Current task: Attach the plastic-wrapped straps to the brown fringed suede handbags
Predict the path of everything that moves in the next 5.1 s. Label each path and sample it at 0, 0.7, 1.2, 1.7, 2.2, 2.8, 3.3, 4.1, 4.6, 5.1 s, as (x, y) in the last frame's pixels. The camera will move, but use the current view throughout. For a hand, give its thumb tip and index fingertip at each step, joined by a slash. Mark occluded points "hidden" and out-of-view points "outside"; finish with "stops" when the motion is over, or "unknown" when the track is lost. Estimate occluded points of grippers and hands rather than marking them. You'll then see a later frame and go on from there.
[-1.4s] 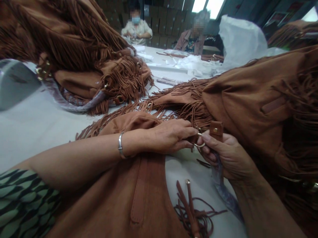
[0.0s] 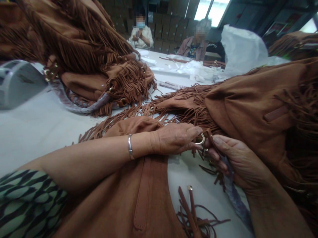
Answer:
brown fringed suede handbag: (128, 188) (128, 188) (127, 188) (127, 188) (126, 190) (126, 191) (126, 189) (125, 187) (127, 183) (151, 157)
plastic-wrapped brown strap: (233, 190) (231, 191) (230, 191) (232, 194) (233, 198) (233, 199) (236, 197) (237, 200) (236, 197) (240, 202)
left hand: (201, 149)/(199, 134) (204, 159)/(194, 144) (202, 160)/(196, 146) (200, 161)/(197, 149) (198, 166)/(201, 153) (199, 164)/(198, 152) (198, 155)/(194, 143) (198, 158)/(189, 145) (196, 151)/(204, 134) (181, 142)/(190, 131)
right hand: (211, 137)/(207, 146) (210, 138)/(211, 151) (209, 138)/(210, 149) (209, 141)/(210, 153) (208, 147)/(210, 159) (207, 151)/(204, 163) (203, 153)/(198, 155) (206, 155)/(204, 160) (200, 145)/(199, 154) (205, 146)/(195, 153)

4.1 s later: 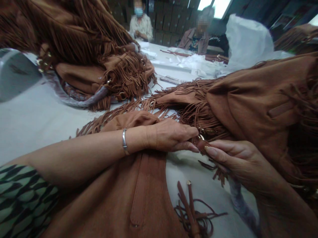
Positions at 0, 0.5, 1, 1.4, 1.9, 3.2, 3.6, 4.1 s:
brown fringed suede handbag: (124, 182) (126, 178) (150, 152) (129, 179) (129, 183) (129, 192) (125, 183) (135, 218)
plastic-wrapped brown strap: (238, 195) (236, 192) (240, 198) (239, 194) (248, 202) (272, 230) (243, 194) (257, 178)
left hand: (199, 153)/(190, 140) (197, 146)/(206, 129) (182, 137)/(191, 126) (198, 146)/(200, 135) (202, 153)/(204, 141) (212, 134)/(204, 134) (209, 111)/(201, 115) outside/(230, 234)
right hand: (207, 151)/(204, 156) (201, 140)/(200, 150) (207, 141)/(196, 148) (211, 139)/(207, 150) (212, 143)/(212, 157) (264, 154)/(242, 154) (238, 192)/(235, 195) (244, 155)/(237, 159)

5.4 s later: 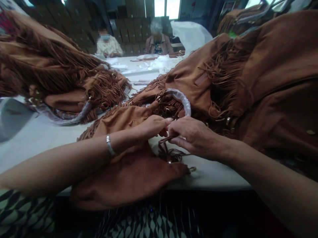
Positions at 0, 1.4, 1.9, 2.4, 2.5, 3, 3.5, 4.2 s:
brown fringed suede handbag: (127, 162) (122, 136) (122, 141) (123, 144) (124, 145) (128, 148) (121, 147) (122, 145)
plastic-wrapped brown strap: (185, 104) (165, 95) (167, 100) (166, 100) (166, 100) (170, 108) (164, 107) (165, 105)
right hand: (173, 137)/(172, 137) (169, 102)/(170, 113) (168, 118)/(172, 126) (166, 116)/(171, 123) (167, 117)/(171, 123) (167, 130)/(173, 134) (165, 118)/(169, 125) (167, 115)/(169, 119)

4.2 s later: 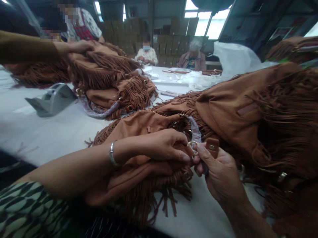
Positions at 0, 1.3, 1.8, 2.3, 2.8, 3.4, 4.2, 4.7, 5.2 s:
brown fringed suede handbag: (137, 162) (136, 162) (135, 161) (134, 167) (134, 169) (133, 169) (133, 168) (128, 169) (127, 169)
plastic-wrapped brown strap: (195, 131) (195, 130) (193, 129) (195, 132) (204, 133) (203, 133) (202, 134) hidden hidden
left hand: (190, 161)/(189, 156) (197, 147)/(200, 167) (197, 152)/(199, 161) (194, 159)/(188, 167) (192, 160)/(181, 160) (189, 161)/(177, 162) (190, 166)/(178, 166) (189, 174)/(182, 173) (195, 168)/(193, 177)
right hand: (196, 144)/(196, 147) (203, 147)/(202, 154) (204, 151)/(199, 150) (207, 149)/(201, 149) (203, 159)/(195, 150) (201, 160)/(192, 151) (200, 160)/(193, 152) unknown

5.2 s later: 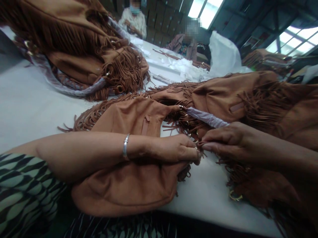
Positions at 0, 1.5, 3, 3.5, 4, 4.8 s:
brown fringed suede handbag: (128, 160) (127, 162) (135, 128) (135, 122) (102, 9) hidden
brown fringed suede handbag: (286, 126) (286, 126) (286, 126) (286, 126) (286, 126) outside
left hand: (201, 158)/(198, 165) (204, 158)/(203, 163) (161, 159)/(162, 140) (184, 114)/(168, 105) (186, 9)/(175, 7) outside

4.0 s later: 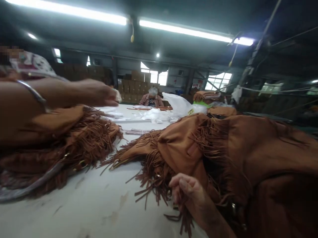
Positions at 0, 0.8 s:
brown fringed suede handbag: (268, 169) outside
left hand: (121, 103)/(113, 103) (303, 172)/(289, 169)
right hand: (180, 179)/(171, 186) (159, 234)/(163, 236)

